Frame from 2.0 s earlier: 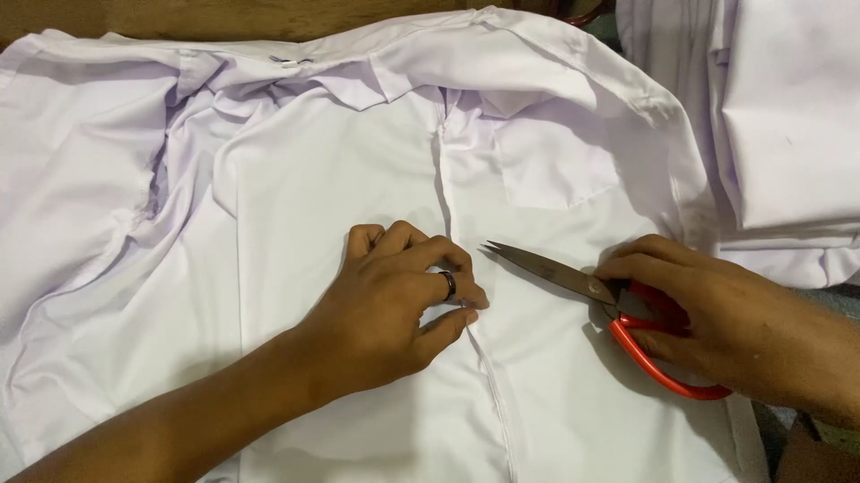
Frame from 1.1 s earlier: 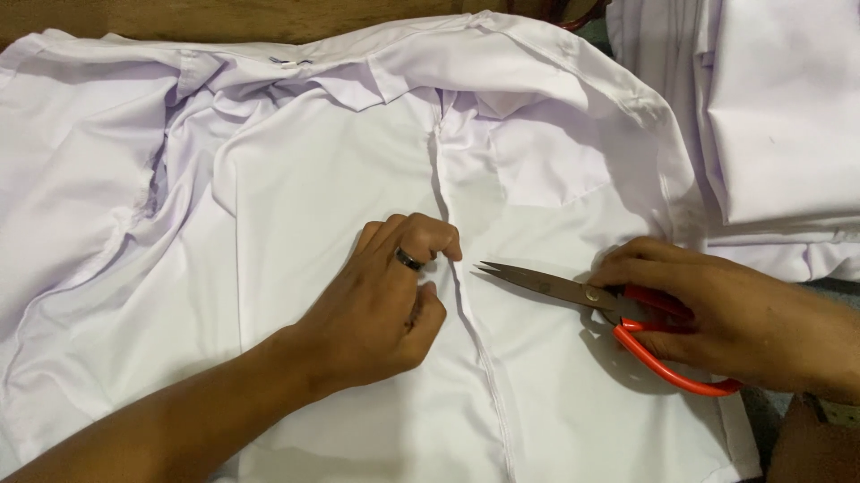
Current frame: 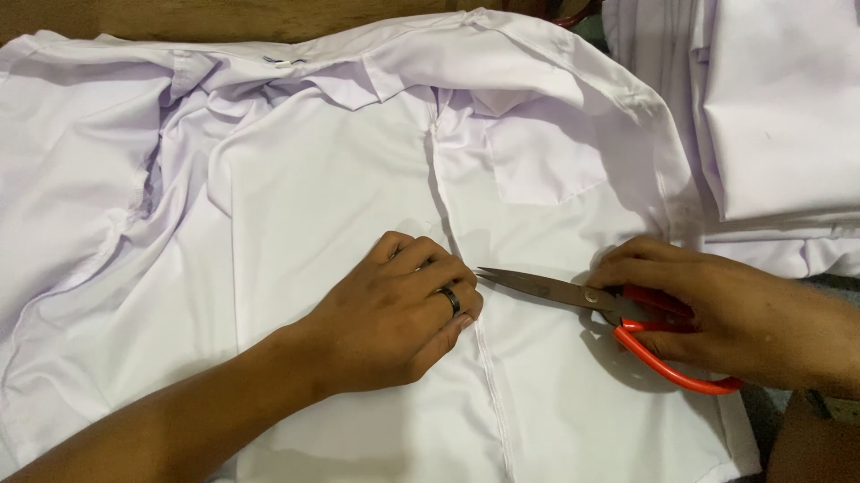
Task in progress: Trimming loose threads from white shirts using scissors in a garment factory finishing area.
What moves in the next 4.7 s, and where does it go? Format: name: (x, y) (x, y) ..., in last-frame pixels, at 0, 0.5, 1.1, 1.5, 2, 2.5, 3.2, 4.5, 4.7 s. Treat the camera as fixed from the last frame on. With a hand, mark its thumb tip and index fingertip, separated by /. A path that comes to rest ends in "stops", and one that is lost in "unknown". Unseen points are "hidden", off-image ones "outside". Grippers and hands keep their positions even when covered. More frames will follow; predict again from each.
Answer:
red-handled scissors: (602, 301) (610, 326) (598, 337) (591, 336) (585, 333) (596, 315) (601, 331) (601, 292) (598, 287)
left hand: (460, 315)/(460, 318) (456, 317)/(462, 316) (452, 315)/(456, 317) (454, 316)/(458, 315) (450, 320)/(455, 319) (452, 310)/(473, 291) (453, 310)/(459, 322) (441, 265)/(448, 278) (451, 312)/(457, 317)
right hand: (639, 328)/(579, 299) (645, 361)/(592, 317) (635, 361)/(577, 326) (658, 367)/(573, 323) (633, 362)/(564, 322) (655, 338)/(576, 306) (659, 354)/(579, 322) (639, 320)/(583, 279) (619, 311)/(580, 283)

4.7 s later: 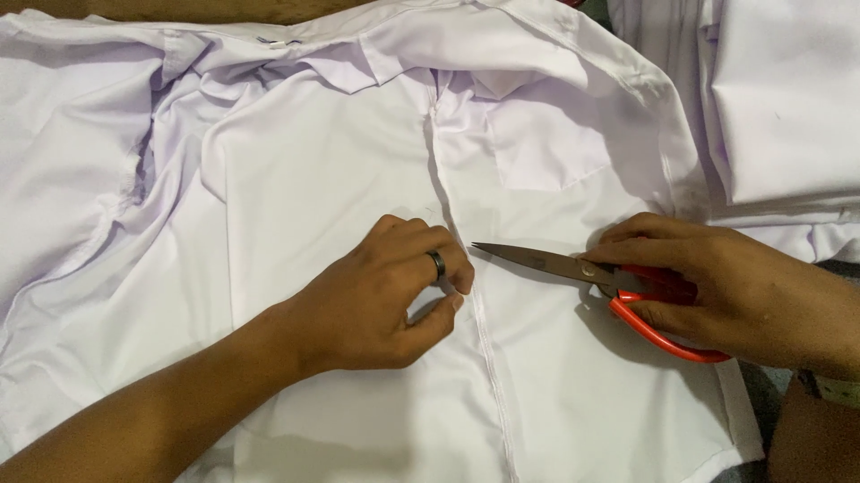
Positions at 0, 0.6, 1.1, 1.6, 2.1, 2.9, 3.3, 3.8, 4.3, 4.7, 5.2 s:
red-handled scissors: (599, 274) (599, 277) (601, 282) (598, 275) (597, 282) (595, 279) (583, 264) (575, 229) (567, 234) (565, 219) (542, 218)
left hand: (451, 298)/(456, 303) (468, 309)/(458, 313) (438, 317)/(424, 328) outside (451, 311)/(481, 318) (462, 302)/(484, 304) (436, 281)/(471, 287) (524, 435)/(527, 374) (456, 439)/(513, 344) (443, 433)/(511, 312) (448, 459)/(459, 389)
right hand: (621, 297)/(581, 270) (622, 302)/(582, 278) (631, 305)/(582, 276) (629, 297)/(576, 294) (631, 307)/(569, 293) (625, 301)/(576, 266) (607, 294)/(565, 273) (592, 273)/(567, 209) (584, 270)/(559, 220) (582, 257)/(567, 201) (563, 260)/(547, 196)

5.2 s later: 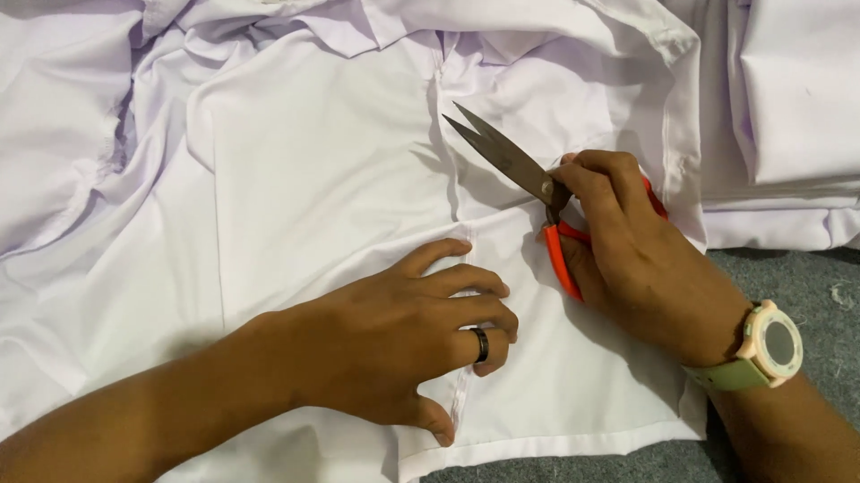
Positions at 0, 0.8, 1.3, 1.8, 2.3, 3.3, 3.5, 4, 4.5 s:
left hand: (448, 440)/(461, 370) (457, 426)/(451, 397) (456, 393)/(444, 396) (457, 374)/(429, 391) (448, 379)/(440, 392) (459, 388)/(432, 404) (465, 379)/(426, 419) (450, 381)/(427, 399) (457, 403)/(428, 408)

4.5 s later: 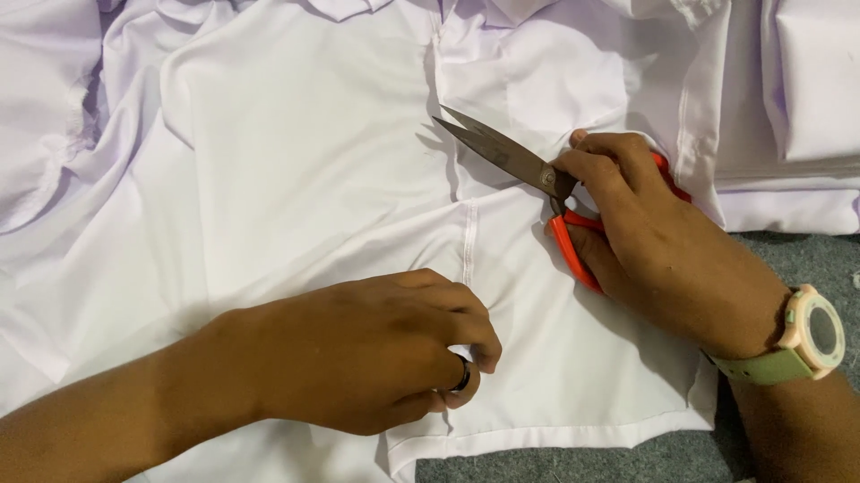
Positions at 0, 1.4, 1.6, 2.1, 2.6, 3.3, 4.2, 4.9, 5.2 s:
red-handled scissors: (555, 184) (587, 379) (588, 378) (596, 370) (583, 372) stops
left hand: (458, 397)/(428, 401) (426, 373)/(422, 387) (426, 378)/(419, 384) (422, 379)/(408, 386) (418, 383)/(407, 390) (419, 383)/(405, 390) (423, 381)/(405, 387) (430, 376)/(430, 395) (425, 378)/(411, 387)
right hand: (577, 226)/(560, 159) (637, 402)/(565, 360) (642, 399)/(566, 371) (657, 393)/(569, 356) (612, 396)/(551, 371) (629, 396)/(547, 366) (623, 385)/(549, 360) (628, 392)/(551, 360) (606, 402)/(548, 365)

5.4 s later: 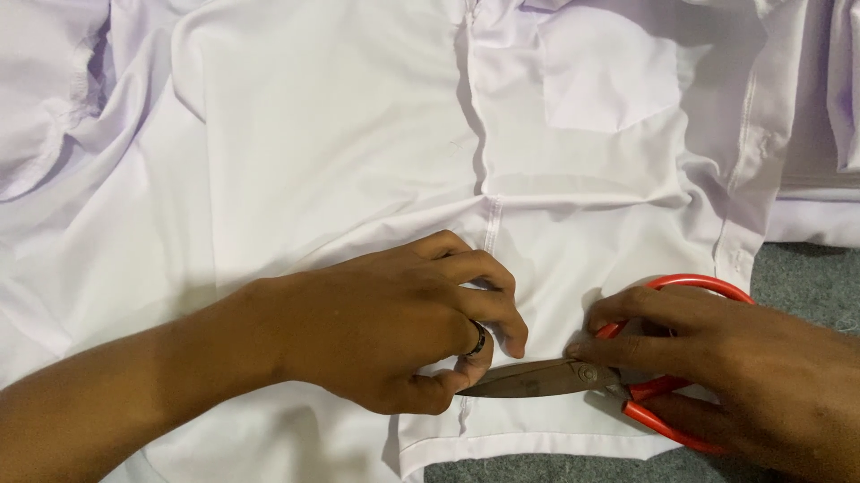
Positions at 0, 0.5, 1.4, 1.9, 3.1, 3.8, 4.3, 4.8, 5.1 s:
red-handled scissors: (601, 376) (595, 375) (647, 332) (645, 330) (601, 343) (629, 368) (625, 376) (657, 367) (651, 356)
left hand: (449, 378)/(430, 385) (445, 382)/(430, 390) (481, 353)/(483, 359) (484, 337)/(488, 354) (483, 319)/(491, 339) (483, 335)/(483, 348) stops
right hand: (659, 395)/(573, 369) (646, 405)/(566, 370) (693, 364)/(629, 329) (696, 365)/(625, 329) (649, 368)/(560, 326) (694, 399)/(618, 379) (689, 403)/(593, 378) (709, 394)/(629, 358) (711, 384)/(632, 345)

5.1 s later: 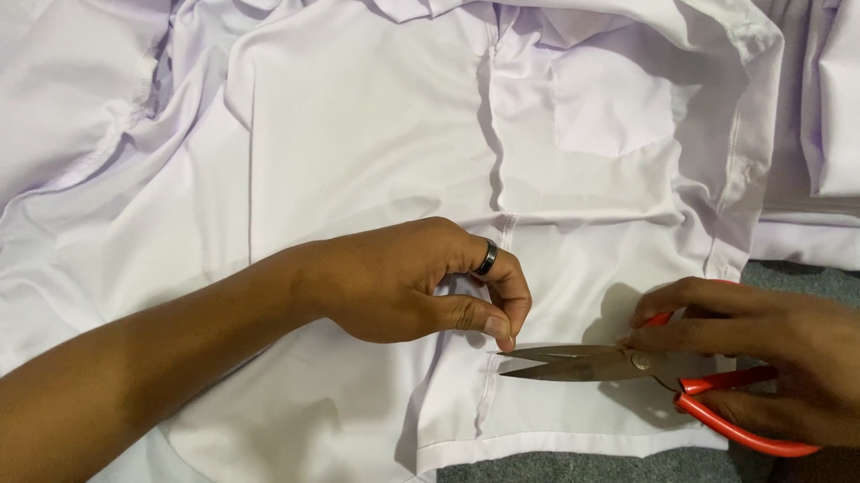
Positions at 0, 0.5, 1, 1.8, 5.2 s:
red-handled scissors: (650, 362) (619, 370) (620, 367) (797, 390) hidden
left hand: (507, 327)/(505, 339) (508, 329)/(506, 340) (510, 323)/(507, 334) outside unknown
right hand: (706, 389)/(632, 351) (681, 390)/(583, 372) (670, 380)/(585, 367) (757, 422)/(795, 360) unknown

